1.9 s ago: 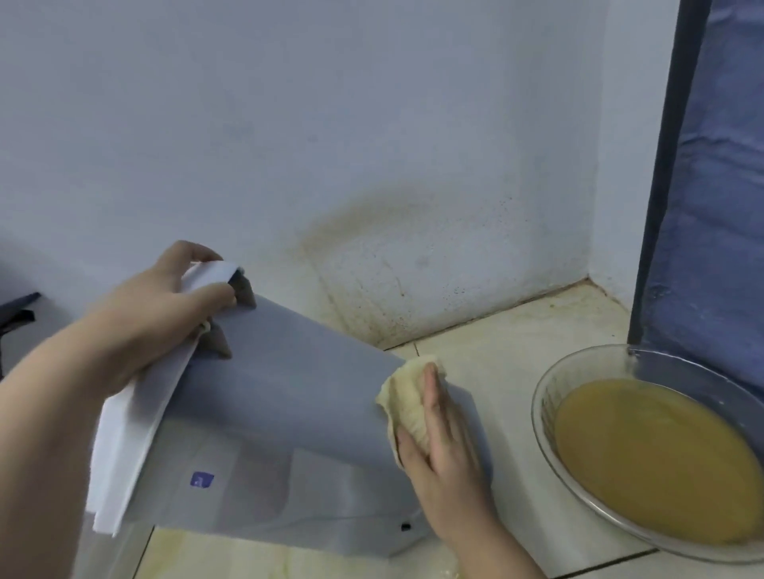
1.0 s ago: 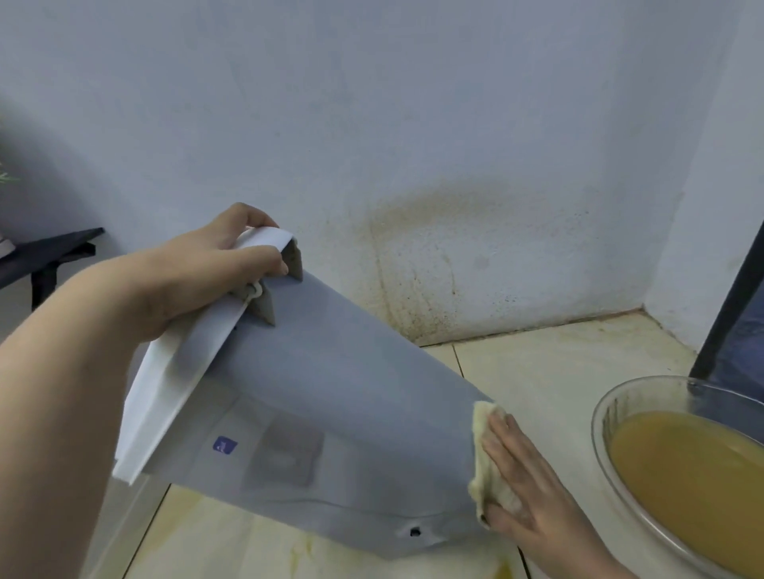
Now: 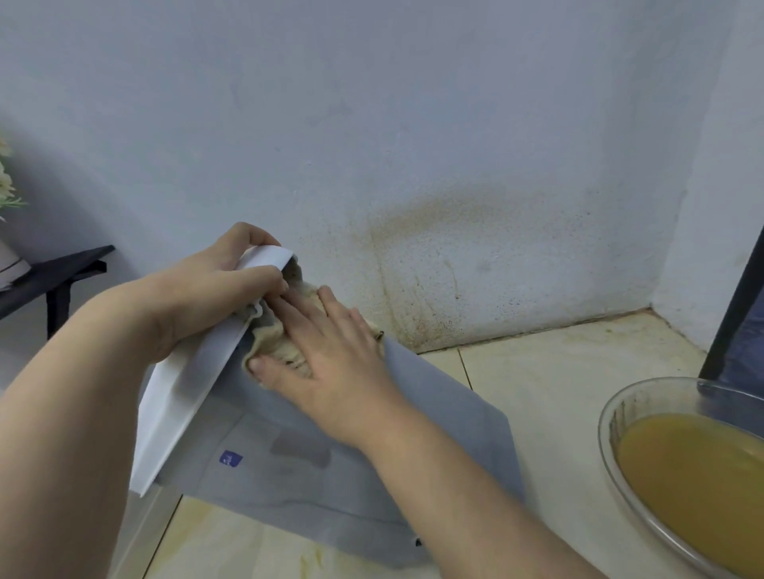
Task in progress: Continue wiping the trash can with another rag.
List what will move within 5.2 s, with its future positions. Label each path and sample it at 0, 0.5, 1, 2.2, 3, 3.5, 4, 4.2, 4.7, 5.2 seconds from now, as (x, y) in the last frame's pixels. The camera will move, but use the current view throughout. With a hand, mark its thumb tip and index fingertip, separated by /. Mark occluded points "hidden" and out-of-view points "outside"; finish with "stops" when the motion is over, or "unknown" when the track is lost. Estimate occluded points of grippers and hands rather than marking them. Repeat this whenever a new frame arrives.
gray pedal trash can with white lid: (316, 424) (323, 419) (321, 413) (324, 423) (391, 421) (388, 419) (381, 424) (380, 424) (383, 423) (366, 419)
yellow rag: (304, 340) (443, 437) (452, 437) (341, 375) (552, 321) (500, 334) (480, 304) (454, 330) (499, 338) (421, 311)
left hand: (286, 282)/(294, 252) (299, 283)/(306, 248) (289, 290)/(299, 255) (297, 285)/(305, 253) (335, 317)/(340, 284) (348, 324)/(348, 289) (346, 324)/(348, 289) (345, 329)/(349, 293) (353, 317)/(355, 295) (383, 335)/(378, 299)
right hand: (250, 353)/(266, 279) (413, 469)/(418, 389) (434, 473)/(425, 400) (306, 409)/(311, 335) (585, 279)/(518, 265) (475, 334)/(426, 310) (482, 292)/(470, 278) (394, 331)/(382, 307) (487, 332)/(495, 339) (400, 289)/(386, 294)

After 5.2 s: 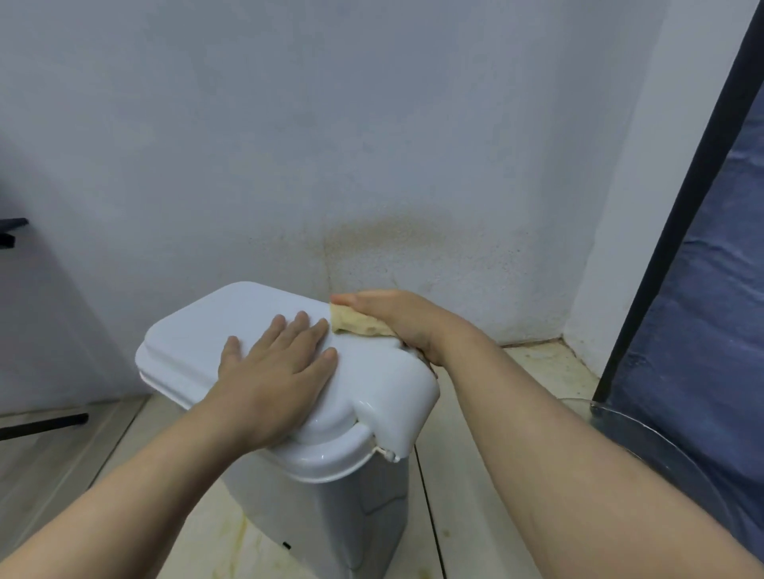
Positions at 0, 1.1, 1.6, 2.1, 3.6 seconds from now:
gray pedal trash can with white lid: (301, 424) (326, 443) (326, 437) (348, 445) (269, 452)
yellow rag: (364, 324) (388, 405) (388, 322) (395, 534) (389, 562)
left hand: (326, 343)/(325, 309) (344, 339)/(349, 303) (348, 341)/(356, 304) (449, 419)/(415, 307) (247, 340)/(266, 310)
right hand: (347, 301)/(333, 304) (395, 379)/(393, 334) (395, 306)/(392, 288) outside outside/(370, 536)

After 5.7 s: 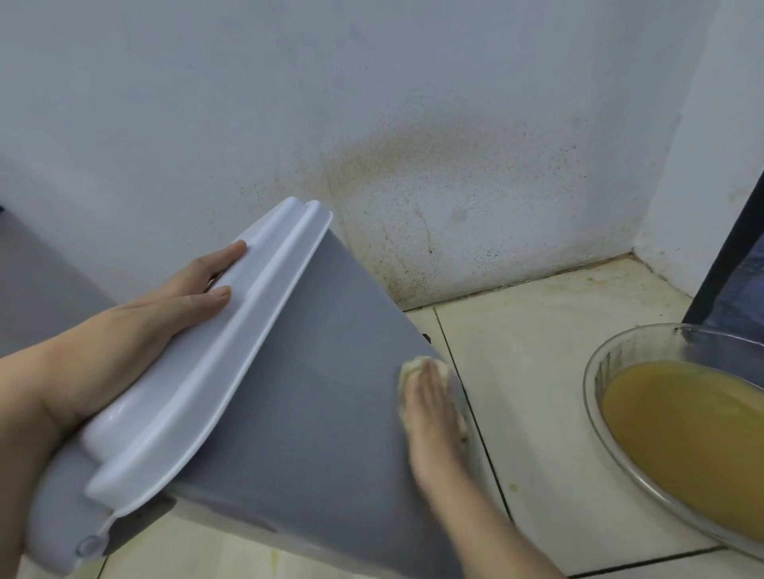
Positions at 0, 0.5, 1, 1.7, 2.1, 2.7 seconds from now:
gray pedal trash can with white lid: hidden (266, 414) (283, 406) (320, 422) (316, 419) (298, 427)
yellow rag: hidden hidden (390, 521) (466, 369) (345, 436) (375, 333)

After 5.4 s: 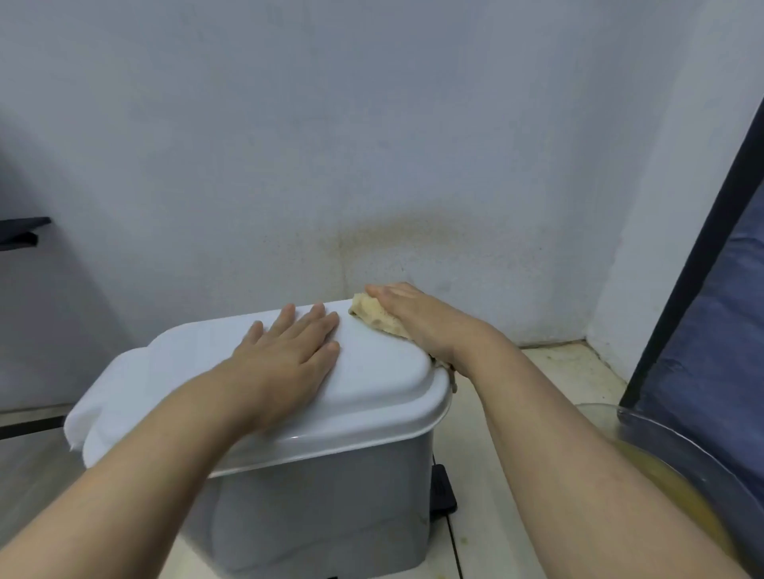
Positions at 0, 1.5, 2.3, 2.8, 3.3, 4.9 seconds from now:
gray pedal trash can with white lid: (289, 442) (300, 455) (336, 441) (310, 443) (252, 443) (273, 429)
yellow rag: (382, 316) (442, 458) (448, 485) (423, 427) (297, 325) (477, 470)
left hand: (331, 334)/(338, 301) (351, 350)/(363, 314) (445, 362)/(449, 295) (295, 307)/(288, 252) (198, 293)/(211, 252) (221, 328)/(221, 281)
right hand: (382, 299)/(373, 288) (466, 405)/(422, 390) (459, 431)/(431, 427) (412, 421)/(424, 384) (301, 315)/(296, 284) (463, 469)/(474, 469)

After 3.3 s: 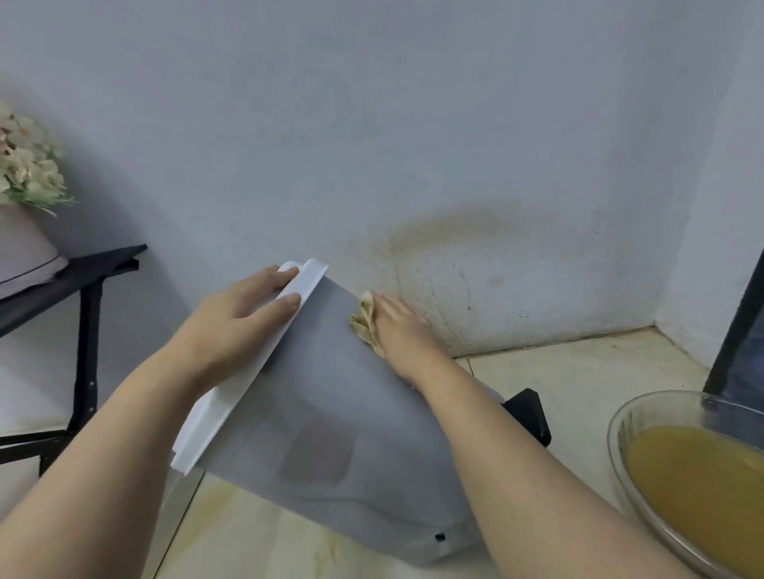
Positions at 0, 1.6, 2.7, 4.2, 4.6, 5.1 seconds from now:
gray pedal trash can with white lid: (349, 424) (363, 412) (362, 424) (406, 430) (413, 417) (401, 424)
yellow rag: (368, 322) (557, 452) (363, 384) (424, 341) (547, 313) (559, 355)
left hand: (296, 294)/(299, 259) (316, 324)/(308, 284) (311, 285)/(327, 260) (369, 250)/(381, 228) (365, 318)/(379, 283) (408, 326)/(411, 295)
right hand: (372, 312)/(364, 285) (545, 449)/(553, 452) (359, 422)/(324, 381) (421, 345)/(419, 300) (550, 279)/(504, 275) (562, 325)/(520, 322)

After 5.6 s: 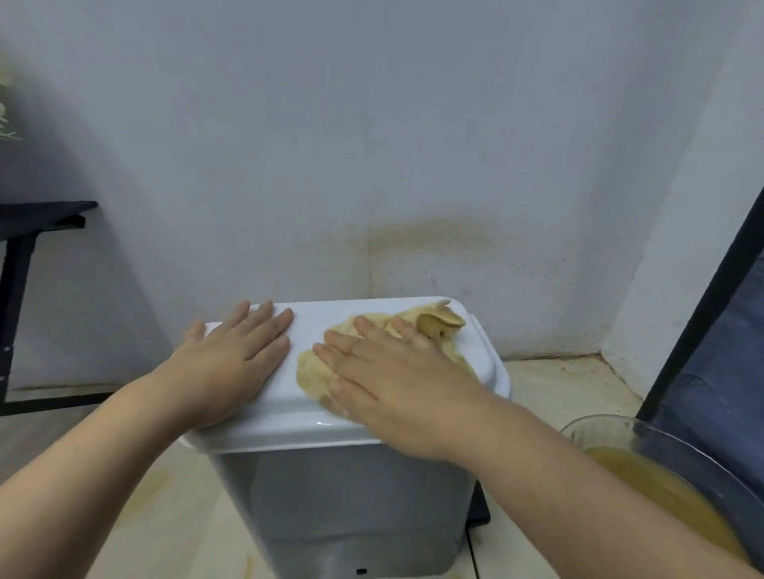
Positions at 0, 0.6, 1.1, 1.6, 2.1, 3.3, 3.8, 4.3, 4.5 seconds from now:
yellow rag: (382, 356) (407, 312) (439, 367) (452, 383) (396, 253) (375, 247) (364, 369) (370, 366) (372, 364)
left hand: (278, 334)/(287, 298) (282, 330)/(294, 294) (370, 335)/(363, 304) (427, 337)/(427, 334) (300, 230)/(313, 205) (272, 192)/(262, 223) (313, 320)/(316, 317) (371, 348)/(319, 347) (356, 338)/(330, 338)
right hand: (330, 373)/(313, 329) (374, 315)/(366, 298) (395, 346)/(387, 306) (465, 345)/(475, 339) (480, 205)/(479, 198) (521, 116)/(534, 133) (451, 305)/(449, 303) (476, 341)/(446, 328) (482, 357)/(463, 347)

